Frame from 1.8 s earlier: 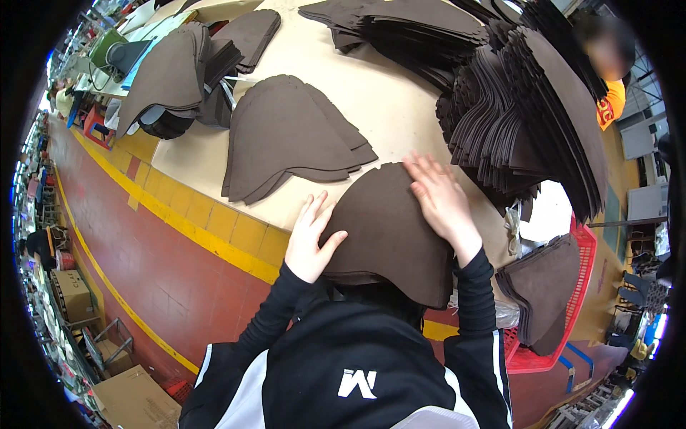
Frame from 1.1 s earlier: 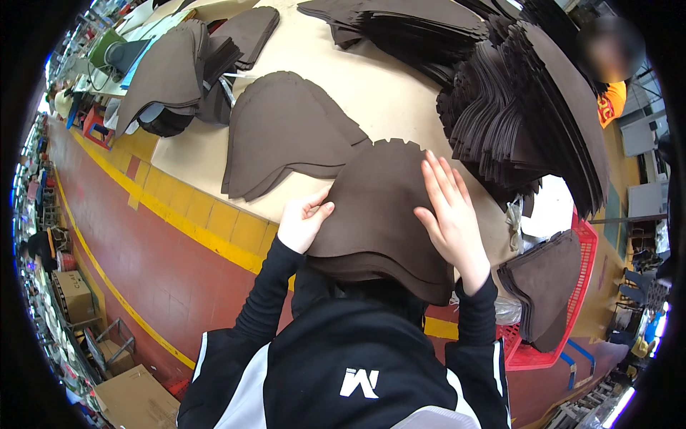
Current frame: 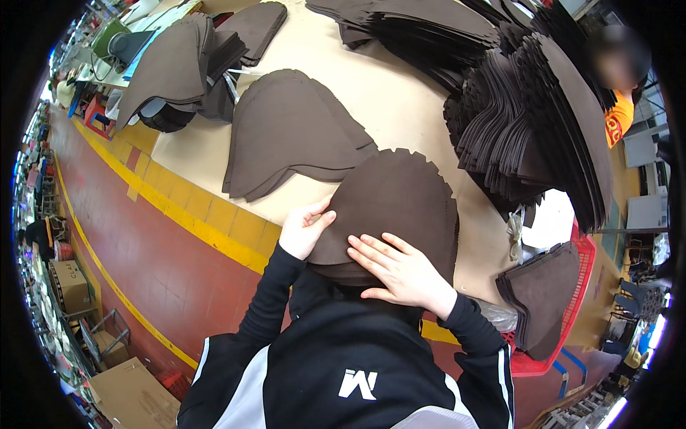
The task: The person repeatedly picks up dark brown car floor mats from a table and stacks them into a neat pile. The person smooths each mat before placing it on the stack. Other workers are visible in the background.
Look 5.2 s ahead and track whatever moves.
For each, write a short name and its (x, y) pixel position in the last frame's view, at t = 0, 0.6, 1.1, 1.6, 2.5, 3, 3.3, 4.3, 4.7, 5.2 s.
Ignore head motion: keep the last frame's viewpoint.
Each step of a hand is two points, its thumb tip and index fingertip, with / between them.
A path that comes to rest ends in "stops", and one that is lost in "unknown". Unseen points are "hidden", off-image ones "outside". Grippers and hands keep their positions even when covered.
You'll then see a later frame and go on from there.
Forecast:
dark brown bell-shaped mat: (392, 217) (383, 217) (384, 226) (391, 225) (398, 218) (390, 226) (387, 228) (170, 63) stops
left hand: (334, 215)/(329, 197) (334, 215)/(333, 196) (336, 218)/(339, 201) (335, 218)/(339, 202) (334, 218)/(337, 202) (334, 219)/(338, 202) (335, 222)/(336, 204) (107, 93)/(95, 87) (320, 237)/(319, 205) (342, 249)/(334, 210)
right hand: (362, 292)/(353, 245) (396, 202)/(407, 156) (414, 176)/(419, 141) (348, 289)/(333, 247) (327, 266)/(299, 236) (308, 306)/(285, 290) (379, 238)/(368, 210) (432, 262)/(446, 228) (394, 198)/(410, 147) (366, 328)/(351, 284)

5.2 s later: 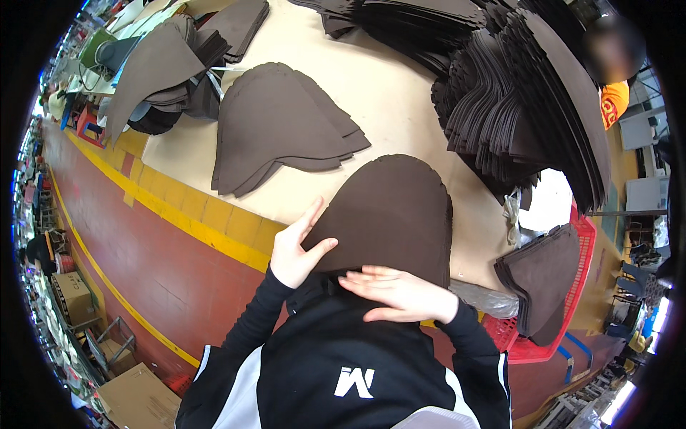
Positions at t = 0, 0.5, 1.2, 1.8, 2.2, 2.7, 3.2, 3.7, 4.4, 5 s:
dark brown bell-shaped mat: (386, 218) (384, 217) (388, 216) (386, 212) (158, 63) (166, 66) stops
small stack of brown mats: (281, 123) (281, 123) (281, 123) (281, 123) (281, 123) (281, 123) (287, 113) (319, 98) stops
dark brown bell-shaped mat: hidden hidden hidden hidden (381, 223) (381, 223) (381, 223) (381, 223) (382, 218) (379, 204)
left hand: (333, 240)/(323, 201) (338, 227)/(332, 197) (332, 226)/(330, 195) (329, 226)/(333, 198) (107, 111)/(95, 99) (304, 188)/(300, 162) (303, 157)/(303, 119) (335, 175)/(342, 147) (330, 212)/(332, 192) (341, 191)/(343, 173)
right hand: (361, 320)/(343, 276) (404, 211)/(393, 182) (341, 315)/(332, 258) (372, 311)/(353, 266) (422, 254)/(415, 217) (376, 241)/(380, 191) (375, 286)/(363, 257) (381, 229)/(396, 178) (380, 289)/(371, 251) (397, 199)/(389, 170)

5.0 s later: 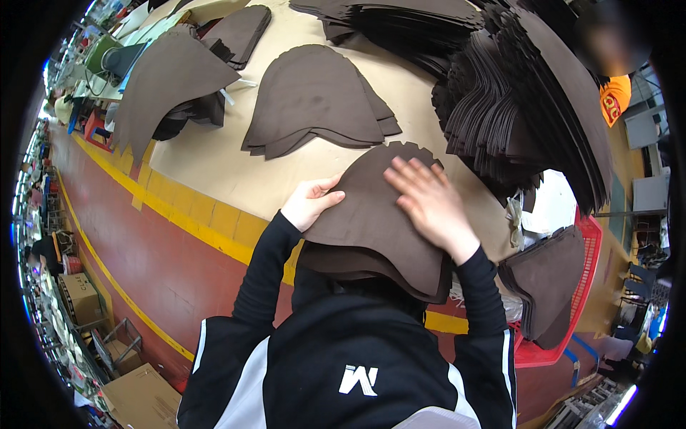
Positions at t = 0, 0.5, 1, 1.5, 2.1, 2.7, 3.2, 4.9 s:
dark brown bell-shaped mat: (381, 207) (382, 211) (376, 173) (318, 87) (318, 87) hidden hidden hidden
dark brown bell-shaped mat: hidden hidden (380, 254) (380, 254) (389, 221) (327, 108) (313, 95) hidden
left hand: (342, 195)/(345, 177) (339, 202)/(342, 179) (322, 164)/(322, 133) (317, 204)/(315, 176) (335, 238)/(322, 210) (264, 126)/(254, 104) (333, 228)/(327, 196) (336, 239)/(319, 206)
right hand: (398, 203)/(389, 173) (357, 247)/(340, 218) (437, 225)/(443, 191) (377, 260)/(360, 233) (441, 178)/(443, 156) (374, 292)/(359, 270) (405, 177)/(398, 150) (421, 211)/(433, 167)

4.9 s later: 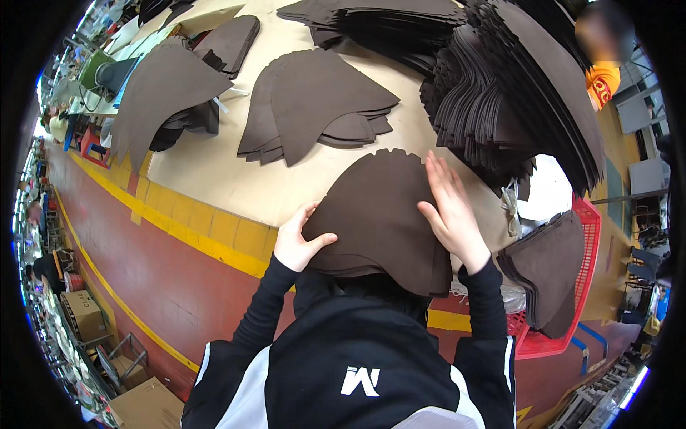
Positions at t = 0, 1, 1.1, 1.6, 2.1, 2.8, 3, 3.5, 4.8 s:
small stack of brown mats: (313, 116) (313, 116) (313, 116) (313, 116) (313, 116) (313, 116) (313, 116) (323, 105) (352, 107)
dark brown bell-shaped mat: (381, 212) (170, 89) (171, 80) (166, 77) stops
dark brown bell-shaped mat: hidden (383, 218) (383, 218) (383, 218) (383, 218) (387, 216) (378, 210) (317, 87) (350, 86)
left hand: (335, 235)/(317, 203) (126, 118)/(122, 113) (120, 117)/(119, 113) (197, 140)/(198, 131) (331, 229)/(327, 215) (333, 224)/(329, 212) (315, 212)/(314, 198) (284, 112)/(254, 93) (331, 226)/(325, 209)
right hand: (417, 203)/(426, 159) (414, 265)/(411, 230) (410, 267)/(404, 234) (403, 196)/(410, 154) (370, 301)/(362, 255) (415, 162)/(405, 140) (448, 174)/(444, 151) (441, 193)/(439, 174) (370, 320)/(346, 288)

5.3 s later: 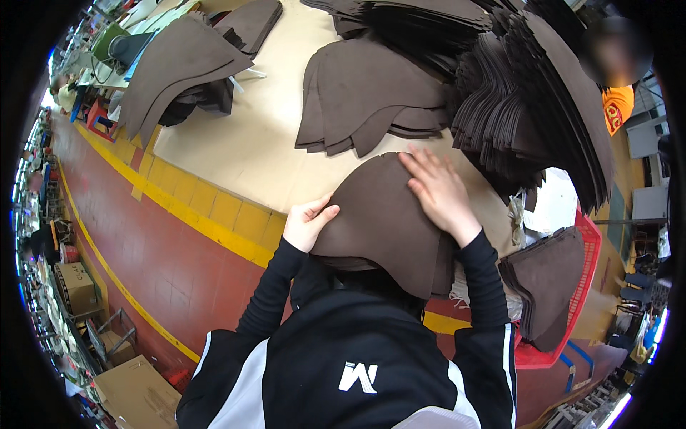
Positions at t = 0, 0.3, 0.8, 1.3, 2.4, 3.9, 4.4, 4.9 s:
dark brown bell-shaped mat: (381, 217) (383, 217) (386, 214) (366, 88) (366, 88) (366, 88) hidden hidden
dark brown bell-shaped mat: hidden hidden hidden (391, 215) (388, 213) (373, 143) (354, 89) (354, 89)
dark brown bell-shaped mat: hidden hidden hidden hidden hidden (387, 235) (360, 223) (367, 222)
left hand: (336, 209)/(332, 193) (336, 210)/(333, 195) (333, 207)/(333, 191) (303, 122)/(296, 99) (342, 207)/(342, 186) (317, 129)/(321, 109) (312, 217)/(317, 199) (321, 219)/(324, 203)
right hand: (410, 181)/(405, 153) (391, 213)/(394, 169) (430, 168)/(433, 141) (381, 273)/(366, 244) (407, 193)/(420, 152) (474, 216)/(471, 201) (400, 216)/(409, 164) (384, 190)/(372, 165)

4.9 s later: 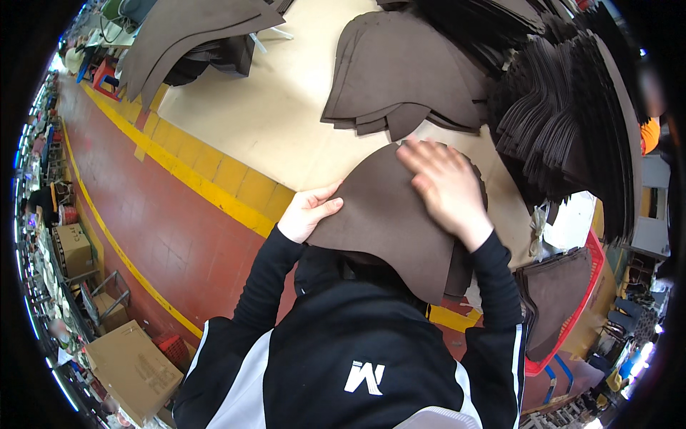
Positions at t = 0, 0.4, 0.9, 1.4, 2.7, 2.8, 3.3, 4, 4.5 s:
dark brown bell-shaped mat: (388, 209) (392, 207) (410, 151) (403, 65) (403, 65) (403, 65) (403, 65) (403, 65) hidden
dark brown bell-shaped mat: hidden hidden (396, 242) (396, 242) (398, 194) (398, 193) (400, 195) (415, 140) (410, 65)
left hand: (340, 201)/(344, 183) (339, 199)/(345, 180) (338, 122)/(349, 98) (351, 184)/(348, 155) (339, 186)/(346, 173) (341, 186)/(348, 174) (342, 187)/(350, 174) (338, 139)/(338, 116) (367, 196)/(362, 157)
right hand: (414, 180)/(404, 150) (390, 255)/(373, 222) (497, 228)/(501, 203) (399, 238)/(389, 208) (375, 224)/(381, 170) (358, 269)/(352, 214) (381, 226)/(390, 170) (458, 217)/(482, 170) (406, 240)/(392, 214)

